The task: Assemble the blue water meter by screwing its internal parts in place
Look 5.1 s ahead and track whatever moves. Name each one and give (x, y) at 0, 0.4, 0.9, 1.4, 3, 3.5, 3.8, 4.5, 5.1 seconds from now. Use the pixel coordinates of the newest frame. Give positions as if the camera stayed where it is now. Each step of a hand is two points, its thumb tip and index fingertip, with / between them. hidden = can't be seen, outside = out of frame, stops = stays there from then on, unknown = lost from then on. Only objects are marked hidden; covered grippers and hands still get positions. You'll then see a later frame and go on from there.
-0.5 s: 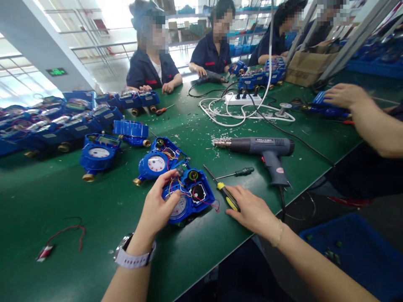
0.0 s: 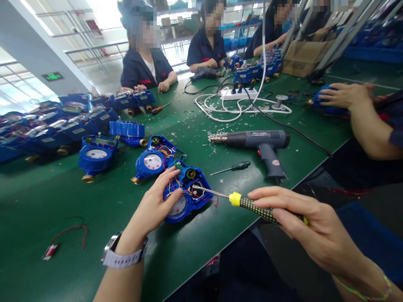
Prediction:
yellow and black screwdriver: (246, 203) (240, 193) (232, 186) (223, 189) (234, 178) (239, 185) (242, 187) (240, 186) (224, 188)
blue water meter with open housing: (185, 197) (195, 199) (198, 196) (197, 195) (192, 197) (192, 197) (192, 197) (194, 199) (197, 199)
small blue wired electronics module: (179, 170) (179, 172) (179, 172) (179, 172) (173, 171) (159, 166) (207, 225) (213, 214) (213, 214)
left hand: (182, 188)/(181, 171) (186, 191)/(184, 176) (191, 193)/(187, 175) (191, 193)/(187, 174) (175, 171)/(170, 168) (156, 184)/(153, 177) (188, 242)/(202, 234) (198, 187)/(193, 163) (196, 187)/(189, 165)
right hand: (271, 205)/(254, 206) (251, 211)/(233, 208) (229, 205)/(222, 206) (225, 211)/(218, 214) (228, 186)/(212, 180) (232, 194)/(215, 185) (232, 194)/(216, 185) (228, 197)/(213, 192) (226, 210)/(209, 197)

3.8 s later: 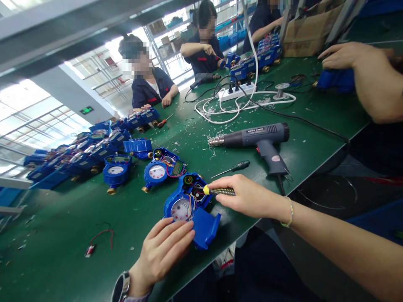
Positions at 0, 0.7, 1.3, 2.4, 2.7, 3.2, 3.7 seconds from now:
yellow and black screwdriver: (213, 190) (210, 193) (203, 198) (207, 192) (212, 186) hidden hidden
small blue wired electronics module: (205, 227) (211, 217) stops
left hand: (183, 243)/(193, 235) (189, 192)/(187, 170) (189, 192)/(184, 173) (190, 191)/(183, 172) (190, 191)/(184, 172) (189, 190)/(183, 171) (188, 189)/(183, 171)
right hand: (218, 197)/(205, 189) (215, 200)/(202, 196) (213, 213)/(199, 200) (215, 205)/(202, 191) (217, 190)/(205, 191) unknown

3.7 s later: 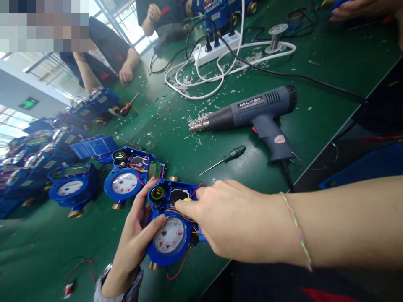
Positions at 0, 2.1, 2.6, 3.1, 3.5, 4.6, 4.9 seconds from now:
yellow and black screwdriver: hidden hidden hidden hidden (185, 200) (184, 209) (185, 209)

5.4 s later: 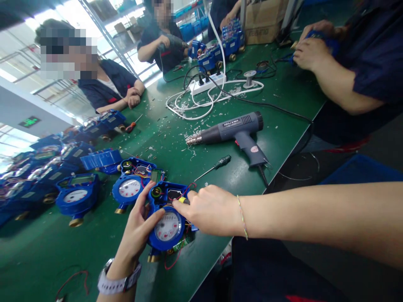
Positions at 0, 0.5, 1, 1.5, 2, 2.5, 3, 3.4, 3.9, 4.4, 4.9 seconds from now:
yellow and black screwdriver: (183, 201) (179, 208) (179, 209) (181, 208) (182, 208) (196, 164) hidden hidden hidden hidden hidden
blue water meter with open housing: (168, 219) (167, 219) (166, 220) (165, 219) (162, 222) (162, 220) (160, 221) (157, 222) (156, 222) (158, 223) (161, 222)
left hand: (165, 206)/(154, 183) (163, 205)/(151, 183) (160, 206)/(151, 183) (159, 207)/(151, 183) (156, 207)/(150, 183) (155, 206)/(149, 183) (155, 207)/(149, 183) (154, 207)/(149, 183) (154, 207)/(149, 183) (153, 208)/(151, 183) (152, 188)/(155, 185)
right hand: (187, 211)/(179, 206) (184, 214)/(175, 209) (179, 212)/(170, 208) (186, 216)/(169, 208) (179, 214)/(169, 202) (199, 169)/(189, 158) (158, 195)/(160, 198) (156, 198)/(145, 196) (149, 200)/(143, 189) (143, 197)/(140, 188) (159, 195)/(146, 182)

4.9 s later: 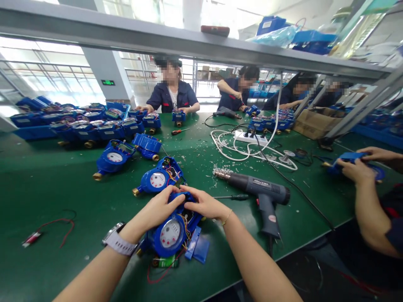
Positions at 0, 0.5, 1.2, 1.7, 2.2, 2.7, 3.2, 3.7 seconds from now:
yellow and black screwdriver: hidden (200, 209) (233, 198) (222, 230) (214, 211) (214, 227) (219, 219) (213, 199)
left hand: (184, 195)/(182, 193) (189, 200)/(185, 189) (190, 206)/(185, 187) (189, 207)/(185, 186) (188, 207)/(186, 187) (189, 222)/(188, 190) (188, 234)/(188, 198) (186, 237)/(190, 199)
right hand: (184, 204)/(179, 186) (237, 204)/(232, 192) (247, 204)/(240, 202) (243, 244)/(229, 245) (226, 198)/(231, 199) (223, 213)/(231, 212) (210, 196)/(213, 200) (202, 175)/(203, 176)

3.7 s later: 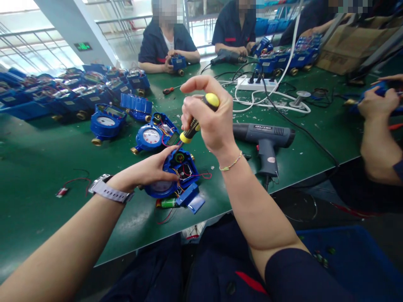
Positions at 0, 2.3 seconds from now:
yellow and black screwdriver: (193, 128) (185, 126)
right hand: (176, 100)/(176, 99) (180, 110)/(190, 127)

